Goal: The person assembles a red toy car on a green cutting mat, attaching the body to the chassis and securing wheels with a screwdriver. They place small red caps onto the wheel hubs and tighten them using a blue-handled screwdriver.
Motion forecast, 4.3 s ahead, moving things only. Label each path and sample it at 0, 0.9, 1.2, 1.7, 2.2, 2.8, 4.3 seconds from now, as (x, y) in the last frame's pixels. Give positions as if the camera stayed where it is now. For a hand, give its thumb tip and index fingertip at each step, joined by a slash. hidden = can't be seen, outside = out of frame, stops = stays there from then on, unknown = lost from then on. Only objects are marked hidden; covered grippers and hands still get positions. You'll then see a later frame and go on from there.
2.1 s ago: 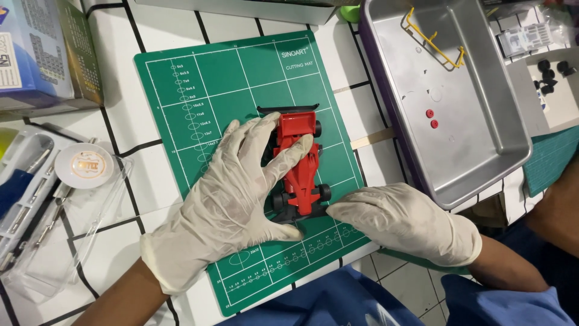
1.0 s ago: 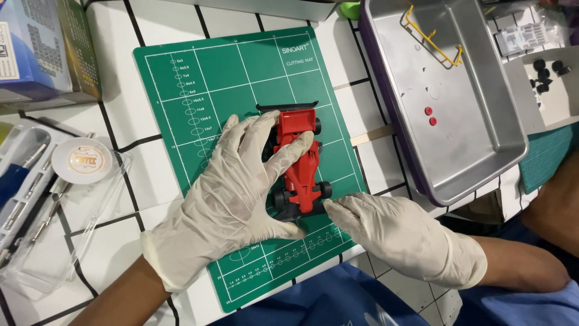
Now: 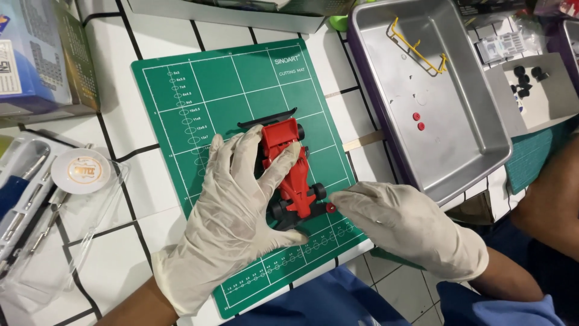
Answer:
red toy car: (289, 170) (290, 185) (301, 214) (301, 214) (301, 214) (293, 156) (286, 152)
blue-handled screwdriver: (13, 193) (13, 193) (13, 193) (26, 202) (53, 221) (405, 202) (365, 196)
left hand: (308, 249)/(296, 143) (314, 267)/(268, 166) outside/(266, 273) outside outside/(279, 313) (334, 224)/(340, 200) (324, 212)/(326, 201)
right hand: (345, 212)/(337, 196) (354, 184)/(340, 157) (145, 200)/(142, 186) outside (50, 226)/outside (393, 222)/(392, 193) (361, 215)/(351, 192)

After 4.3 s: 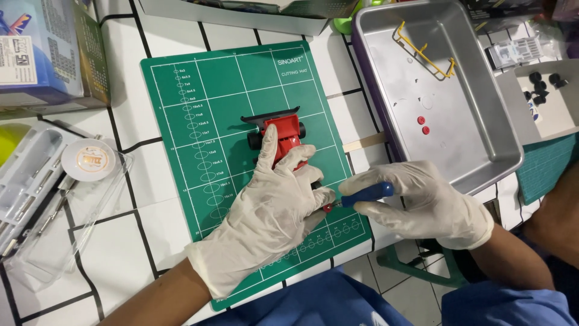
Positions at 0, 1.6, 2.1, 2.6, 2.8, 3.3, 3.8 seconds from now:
blue-handled screwdriver: (364, 195) (350, 217) (344, 216) (348, 218) (349, 218) (331, 219) (348, 209)
left hand: (325, 211)/(328, 200) (296, 179)/(282, 129) (315, 193)/(308, 156) (308, 185)/(300, 134) (321, 202)/(322, 195) (315, 196)/(328, 190) (309, 182)/(288, 127)
right hand: (357, 212)/(348, 188) (355, 226)/(352, 203) (368, 220)/(348, 211) (371, 218)/(356, 222) (364, 221)/(345, 213) (364, 234)/(340, 215) (354, 212)/(353, 205)

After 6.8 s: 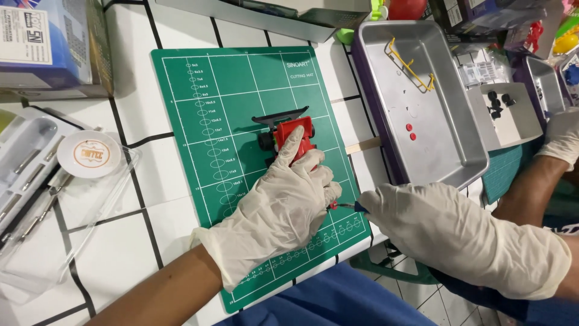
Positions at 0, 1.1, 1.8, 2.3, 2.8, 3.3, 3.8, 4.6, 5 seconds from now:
blue-handled screwdriver: (359, 207) (359, 206) (357, 203) (396, 188) (356, 171) (364, 176) stops
small red round cap: (413, 137) (413, 137) (413, 137) (413, 137) (413, 137) (413, 130) (347, 227) (296, 222) (292, 224)
left hand: (304, 161)/(316, 140) (305, 163)/(309, 134) (299, 158)/(303, 126) (333, 216)/(333, 184) (344, 226)/(334, 150) (286, 236)/(268, 219) (293, 225)/(283, 226) (296, 219)/(278, 227) (285, 219)/(281, 225)
right hand: (385, 209)/(381, 207) (367, 210)/(376, 207) (352, 211)/(384, 215) (389, 192)/(403, 201) (380, 173)/(383, 153) (423, 137)/(415, 125) (359, 233)/(360, 214) (303, 217)/(305, 215) (293, 220)/(300, 213)

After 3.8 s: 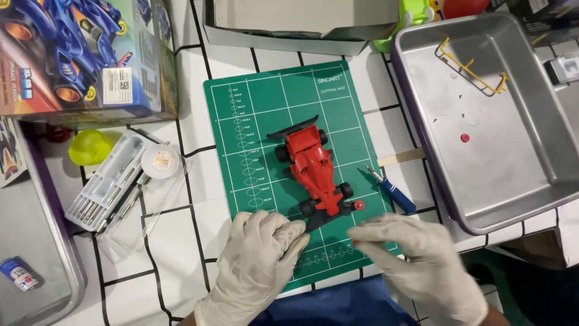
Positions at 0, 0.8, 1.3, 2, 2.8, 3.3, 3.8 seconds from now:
small red round cap: (355, 243) (310, 232) (308, 233) (306, 234) (326, 224) (337, 220) (334, 219)
left hand: (306, 234)/(296, 234) (310, 229)/(292, 234) (299, 228)/(293, 233) (305, 239)/(298, 230) (327, 231)/(319, 220) (328, 223)/(322, 216) (325, 219)/(319, 218)
right hand: (359, 250)/(356, 231) (310, 228)/(309, 227) (300, 229)/(304, 224) (436, 200)/(443, 194) (468, 119)/(462, 110) (340, 224)/(344, 224) (334, 211)/(344, 222)

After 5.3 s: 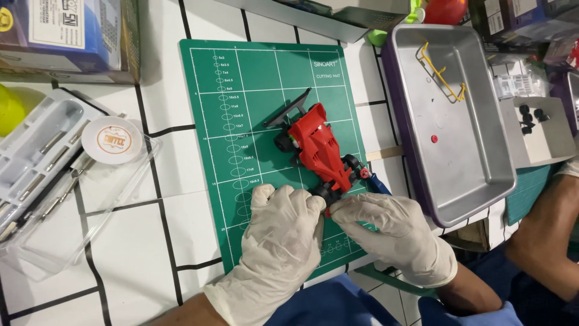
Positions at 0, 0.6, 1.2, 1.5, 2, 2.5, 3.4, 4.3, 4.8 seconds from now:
red toy car: (319, 149) (325, 148) (322, 151) (322, 151) (321, 152) (321, 152) (319, 153) (316, 156) (306, 157)
small red round cap: (327, 213) (326, 213) (330, 214) (332, 214) (335, 214) (336, 214) hidden (344, 207) (361, 181)
left hand: (303, 227)/(314, 217) (313, 179)/(347, 146) (319, 188)/(335, 144) (317, 187)/(335, 144) (318, 191)/(337, 146) (321, 190)/(339, 146) (320, 191)/(339, 146) (324, 188)/(330, 143) (318, 208)/(305, 163)
right hand: (344, 209)/(346, 219) (334, 211)/(341, 217) (344, 215)/(341, 217) (338, 216)/(349, 220) (340, 221)/(335, 209) (341, 216)/(336, 206) (355, 204)/(358, 214) (359, 220)/(363, 206) (388, 197)/(395, 171)

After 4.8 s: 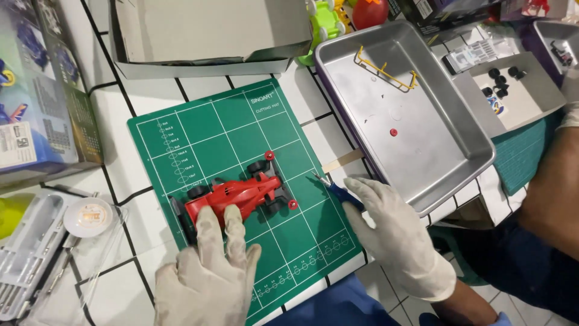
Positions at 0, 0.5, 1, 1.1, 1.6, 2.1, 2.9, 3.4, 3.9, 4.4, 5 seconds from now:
red toy car: (235, 197) (255, 184) (238, 203) (242, 205) (259, 226) (270, 231) (262, 231) (275, 259) (267, 253) (269, 253) (260, 253)
blue-handled screwdriver: (343, 194) (358, 197) (360, 196) (355, 196) (340, 210) (334, 215) (337, 230) (341, 227) (356, 228) (356, 223) (338, 218)
small red round cap: (293, 205) (296, 203) (281, 151) (273, 143) (277, 159) (287, 172) (288, 182) (311, 210) (301, 207) (301, 204) (294, 207)
left hand: (261, 238)/(230, 205) (291, 207)/(247, 161) (267, 162)/(230, 157) (261, 158)/(221, 154) (275, 186)/(267, 150) (284, 202)/(280, 161) (281, 220)/(274, 188) (296, 204)/(286, 215) (291, 211)/(288, 197) (292, 200)/(279, 213) (285, 218)/(274, 195)
right hand: (346, 207)/(348, 180) (357, 200)/(353, 175) (349, 199)/(343, 182) (342, 197)/(331, 186) (316, 208)/(319, 185) (317, 215)/(312, 190) (321, 231)/(316, 202) (332, 231)/(337, 208) (344, 230)/(333, 213) (338, 230)/(330, 206) (339, 218)/(322, 232)

